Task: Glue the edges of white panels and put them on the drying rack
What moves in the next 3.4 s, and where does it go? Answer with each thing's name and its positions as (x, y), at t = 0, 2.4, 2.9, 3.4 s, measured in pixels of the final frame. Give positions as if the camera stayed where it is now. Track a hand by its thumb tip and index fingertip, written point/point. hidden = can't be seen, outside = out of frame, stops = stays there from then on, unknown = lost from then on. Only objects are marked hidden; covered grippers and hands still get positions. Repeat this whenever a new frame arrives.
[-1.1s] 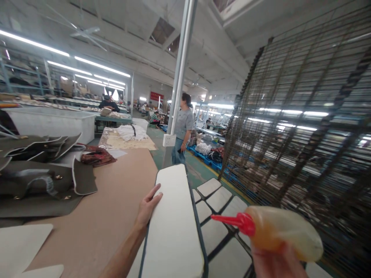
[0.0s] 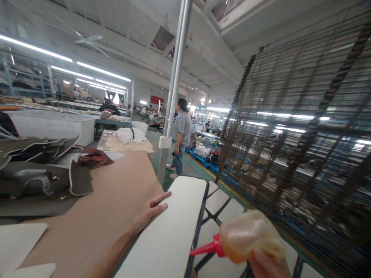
glue squeeze bottle with red nozzle: (246, 237) hidden hidden (271, 224)
white panel with dark trim: (168, 232) (179, 223) (171, 226) hidden
left hand: (168, 203)/(170, 193) (183, 208)/(188, 194) (174, 206)/(178, 204) unknown

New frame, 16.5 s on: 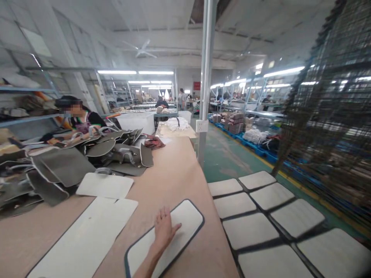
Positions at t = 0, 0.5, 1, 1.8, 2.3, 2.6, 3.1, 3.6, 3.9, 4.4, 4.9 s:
glue squeeze bottle with red nozzle: hidden hidden hidden (304, 226) (316, 254) (318, 261) (318, 262) (330, 265) (336, 264) (323, 247) (308, 244)
white panel with dark trim: (165, 241) (171, 230) (164, 229) (174, 214) (168, 229) (167, 237) (166, 240) (166, 236) (162, 231) (161, 224) (160, 224)
left hand: (176, 226)/(170, 211) (170, 227)/(169, 211) (171, 223)/(178, 224) (196, 207)/(193, 207) (194, 229)/(203, 230) (193, 238)/(205, 238) (194, 237)/(205, 235) (194, 223)/(201, 223) (192, 212)/(194, 213) (190, 198)/(182, 198) (189, 196)/(182, 197)

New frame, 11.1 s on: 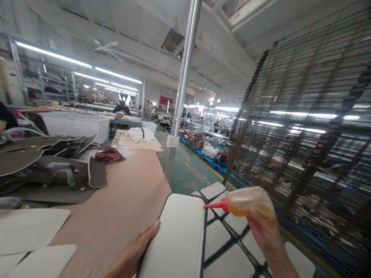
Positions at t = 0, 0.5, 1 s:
glue squeeze bottle with red nozzle: (246, 202) (242, 210) (241, 217)
white panel with dark trim: (176, 241) (171, 241) (165, 245)
left hand: (160, 220)/(165, 224) (160, 214)/(160, 216) (163, 206)/(168, 210)
right hand: (250, 205)/(253, 196) (246, 215)/(250, 199) (244, 222)/(246, 204)

